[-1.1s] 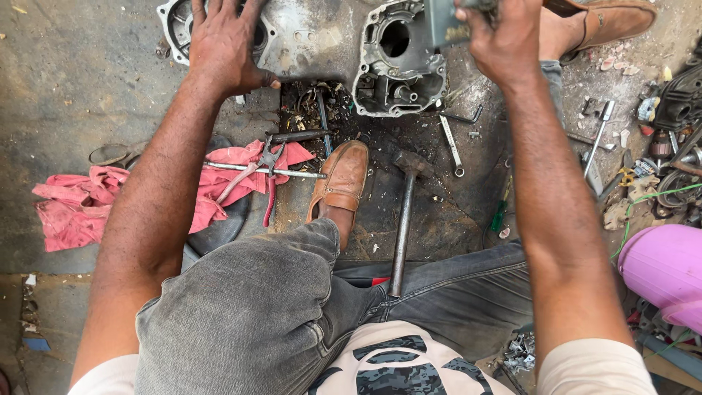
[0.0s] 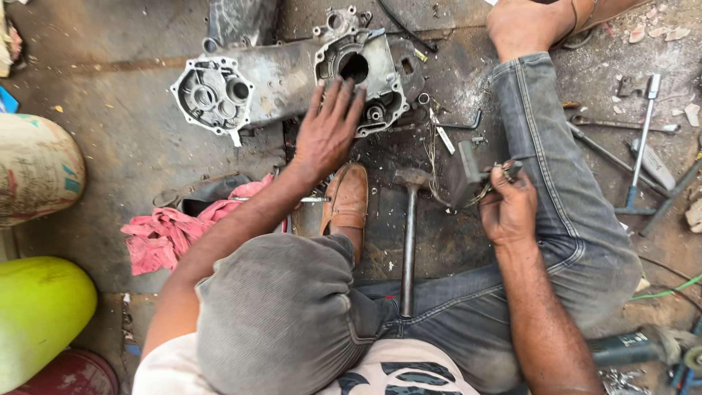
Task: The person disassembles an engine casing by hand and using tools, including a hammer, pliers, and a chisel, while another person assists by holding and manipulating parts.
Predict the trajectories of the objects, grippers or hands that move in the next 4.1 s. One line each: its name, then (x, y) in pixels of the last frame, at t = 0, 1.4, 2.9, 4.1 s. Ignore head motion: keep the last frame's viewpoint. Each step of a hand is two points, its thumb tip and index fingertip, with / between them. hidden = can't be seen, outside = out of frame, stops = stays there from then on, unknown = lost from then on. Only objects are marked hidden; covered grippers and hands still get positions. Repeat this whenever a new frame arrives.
large silver engine casing: (287, 82) (281, 110) (272, 111) (275, 114)
green metal plate puller with bolts: (479, 176) (471, 158) (383, 47) (417, 124)
left hand: (345, 122)/(357, 85) (330, 178)/(347, 158) (346, 179)/(358, 161) (345, 181)/(357, 163)
right hand: (499, 166)/(506, 162) (478, 154)/(497, 150) (385, 26)/(396, 6) (420, 125)/(431, 116)

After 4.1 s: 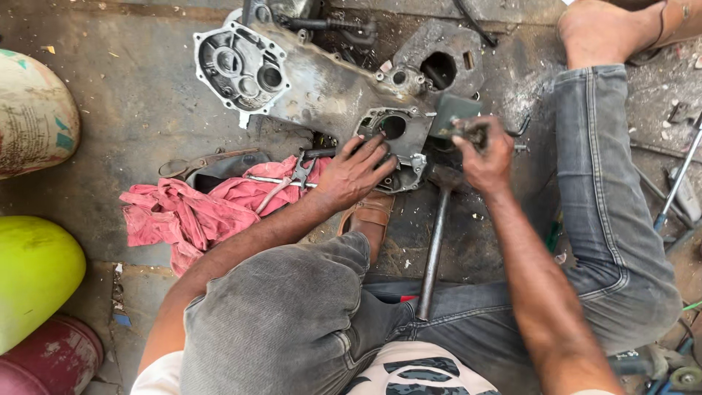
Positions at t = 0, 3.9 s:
green metal plate puller with bolts: (462, 124) (635, 265)
left hand: (377, 175)/(393, 158) (430, 75)/(456, 35)
right hand: (464, 126)/(479, 118) (609, 292)/(620, 321)

